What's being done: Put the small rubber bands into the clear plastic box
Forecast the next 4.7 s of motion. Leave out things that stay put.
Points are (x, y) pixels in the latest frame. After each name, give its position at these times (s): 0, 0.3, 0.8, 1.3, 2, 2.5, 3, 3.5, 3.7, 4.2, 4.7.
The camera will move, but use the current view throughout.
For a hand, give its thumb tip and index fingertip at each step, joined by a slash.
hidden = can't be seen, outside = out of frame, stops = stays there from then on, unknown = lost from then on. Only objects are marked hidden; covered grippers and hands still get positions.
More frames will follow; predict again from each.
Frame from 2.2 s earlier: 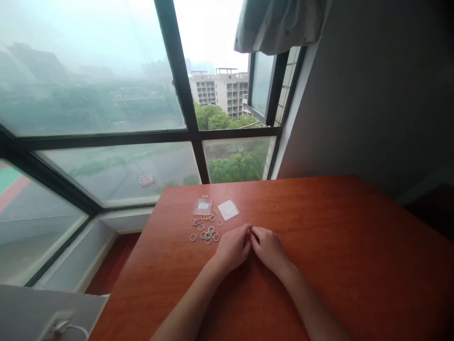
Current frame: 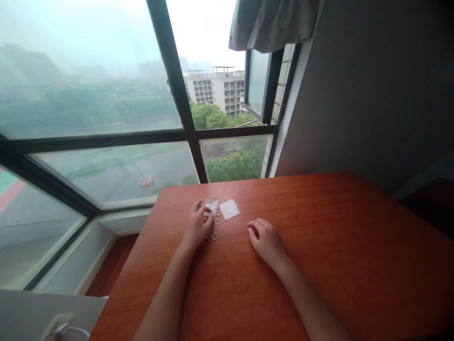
clear plastic box: (211, 207) (230, 211) (241, 216) (234, 215) stops
clear plastic lid: (229, 209) (249, 216) (259, 217) (256, 222) hidden hidden hidden (255, 224) stops
pile of small rubber bands: (212, 229) (228, 226) (241, 233) (236, 238) (230, 241) (239, 244) (240, 244) (241, 245) (242, 245) (241, 251) (240, 253)
left hand: (213, 214)/(212, 213) (231, 224)/(232, 221) (240, 233)/(243, 224) (228, 223)/(229, 225) (219, 232)/(217, 227) (232, 242)/(234, 242) (227, 228)/(231, 223) (235, 234)/(239, 235) (236, 237)/(237, 241) stops
right hand: (252, 229)/(248, 229) (256, 224)/(254, 215) (266, 226)/(262, 227) (265, 231)/(259, 232) (249, 228)/(250, 229) (245, 231)/(244, 230) (252, 225)/(252, 227) (255, 223)/(254, 223) (259, 222)/(258, 222) (259, 222)/(258, 224) (252, 236)/(247, 238)

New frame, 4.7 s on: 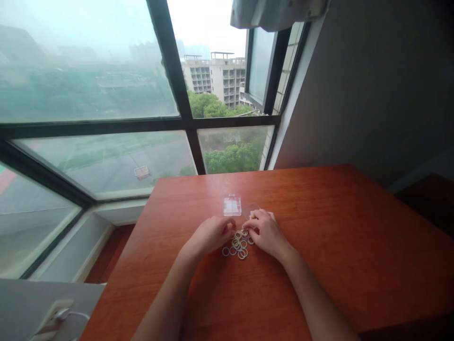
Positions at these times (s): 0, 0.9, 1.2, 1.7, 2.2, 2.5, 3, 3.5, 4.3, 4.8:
left hand: (231, 230)/(233, 233) (227, 220)/(230, 216) (229, 224)/(229, 223) (231, 252)/(231, 232) (235, 242)/(233, 241) (235, 238)/(236, 239) (234, 239)/(238, 240) (234, 260)/(236, 240) (229, 237)/(233, 236) (228, 223)/(231, 220)
right hand: (250, 227)/(246, 230) (254, 218)/(252, 218) (253, 221)/(251, 223) (246, 233)/(247, 232) (254, 245)/(248, 235) (251, 247)/(244, 244) (245, 255)/(238, 258) (254, 249)/(247, 238) (253, 244)/(250, 244) (251, 237)/(244, 238)

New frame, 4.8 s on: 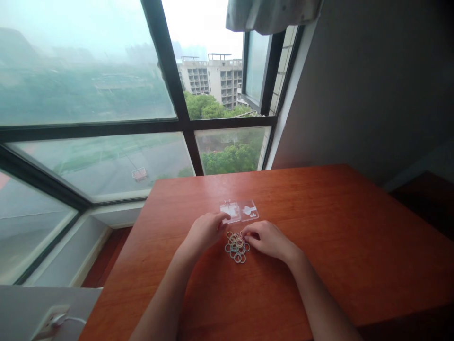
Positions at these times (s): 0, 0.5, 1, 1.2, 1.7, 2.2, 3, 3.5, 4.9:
small rubber band: hidden hidden hidden hidden hidden (240, 241) (242, 221) (243, 221) hidden
left hand: (225, 224)/(229, 221) (223, 223)/(225, 227) (224, 224)/(225, 229) (224, 225)/(226, 227) (220, 213)/(216, 222) (221, 213)/(216, 222) (240, 222)/(241, 224) (239, 226)/(241, 228) (220, 207)/(219, 209)
right hand: (248, 237)/(241, 238) (254, 225)/(250, 223) (255, 225)/(253, 226) (254, 225)/(252, 226) (251, 228)/(249, 231) (243, 244)/(241, 245) (246, 222)/(247, 223) (246, 222)/(246, 223) (244, 226)/(241, 225)

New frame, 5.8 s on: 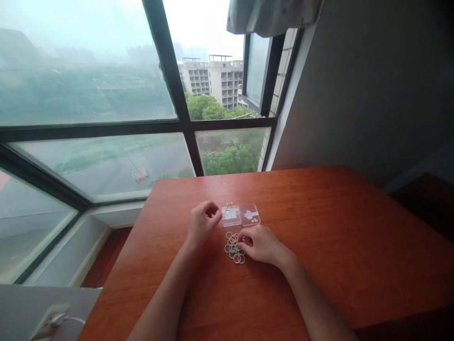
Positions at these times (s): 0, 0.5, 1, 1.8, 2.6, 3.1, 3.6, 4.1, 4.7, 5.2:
small rubber band: hidden (239, 244) (244, 226) hidden hidden hidden hidden hidden hidden hidden
small yellow rubber band: hidden hidden hidden hidden hidden hidden hidden hidden (235, 238) (241, 224)
left hand: (217, 213)/(218, 216) (220, 211)/(221, 213) (232, 215)/(233, 218) (221, 211)/(222, 212) (220, 211)/(223, 210) (220, 212)/(224, 211) (220, 212)/(224, 211) (221, 213)/(224, 211) (222, 213)/(226, 211) (237, 225)/(239, 227)
right hand: (242, 244)/(240, 246) (242, 246)/(241, 247) (244, 227)/(244, 229) (244, 227)/(242, 228) (235, 240)/(232, 235) (236, 240)/(234, 242) (239, 247)/(236, 248) (238, 243)/(235, 240) (238, 240)/(237, 241) (242, 225)/(243, 226)

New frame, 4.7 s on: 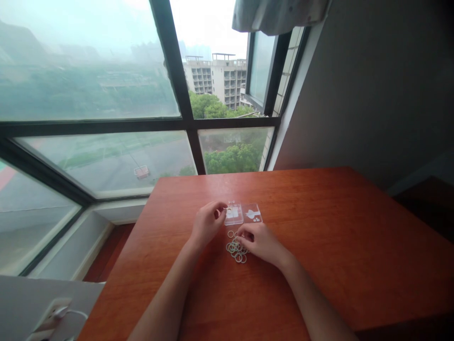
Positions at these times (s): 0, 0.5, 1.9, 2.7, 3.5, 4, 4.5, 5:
small yellow rubber band: (236, 237) (243, 222) hidden hidden hidden hidden hidden hidden
small yellow rubber band: (231, 234) hidden (232, 234) (240, 216) (229, 210) stops
left hand: (224, 211)/(228, 210) (239, 224)/(241, 226) (222, 209)/(225, 210) (235, 216)/(237, 219) (221, 208)/(223, 208) stops
right hand: (240, 238)/(239, 240) (244, 224)/(245, 225) (235, 235)/(234, 235) (245, 220)/(244, 220) (236, 239)/(236, 238) (237, 247)/(233, 246) (236, 241)/(235, 244) (238, 236)/(236, 242)

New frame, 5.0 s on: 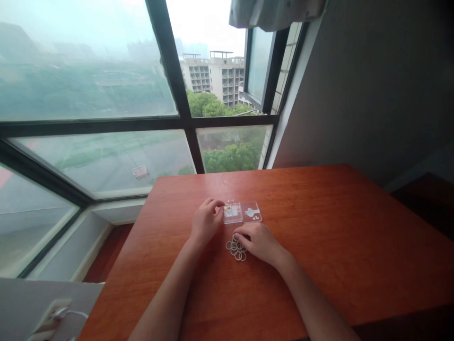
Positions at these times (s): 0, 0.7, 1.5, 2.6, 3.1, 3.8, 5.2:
small rubber band: (236, 235) (242, 218) hidden hidden hidden hidden hidden
small pink rubber band: hidden (244, 232) (244, 232) (244, 232) (244, 232) (243, 232) (242, 219)
left hand: (221, 209)/(225, 208) (241, 222)/(242, 223) (221, 207)/(224, 209) (224, 209)/(226, 210) (224, 209)/(226, 210) (221, 208)/(223, 210) (235, 219)/(237, 221)
right hand: (237, 234)/(236, 240) (246, 217)/(240, 217) (247, 218)/(242, 217) (247, 232)/(246, 231) (248, 232)/(246, 233) (248, 233)/(246, 233) (246, 220)/(245, 221)

